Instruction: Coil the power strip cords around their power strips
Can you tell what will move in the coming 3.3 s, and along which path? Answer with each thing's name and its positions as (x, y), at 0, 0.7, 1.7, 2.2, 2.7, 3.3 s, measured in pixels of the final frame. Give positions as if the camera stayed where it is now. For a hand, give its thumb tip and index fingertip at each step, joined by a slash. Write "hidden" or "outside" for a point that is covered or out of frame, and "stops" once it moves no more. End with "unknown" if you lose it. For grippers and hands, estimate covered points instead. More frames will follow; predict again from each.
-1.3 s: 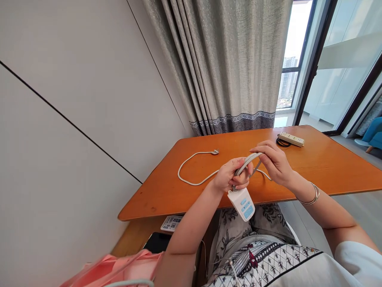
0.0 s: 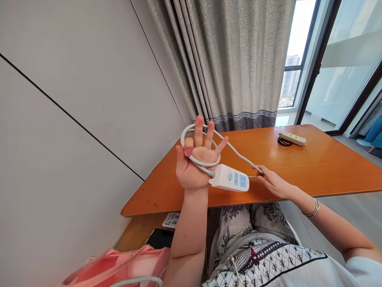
white power strip with blue label and white cord: (230, 179) (227, 184) (240, 206) (236, 195) (243, 199) (249, 194)
left hand: (176, 140)/(200, 141) (213, 149)/(219, 162) (232, 152)/(230, 167) (238, 146)/(243, 161) (234, 145)/(232, 158) (225, 140)/(231, 158)
right hand: (258, 175)/(252, 171) (252, 184)/(249, 183) (245, 144)/(237, 154) (243, 147)/(240, 149) (254, 142)/(250, 156) (252, 149)/(248, 164)

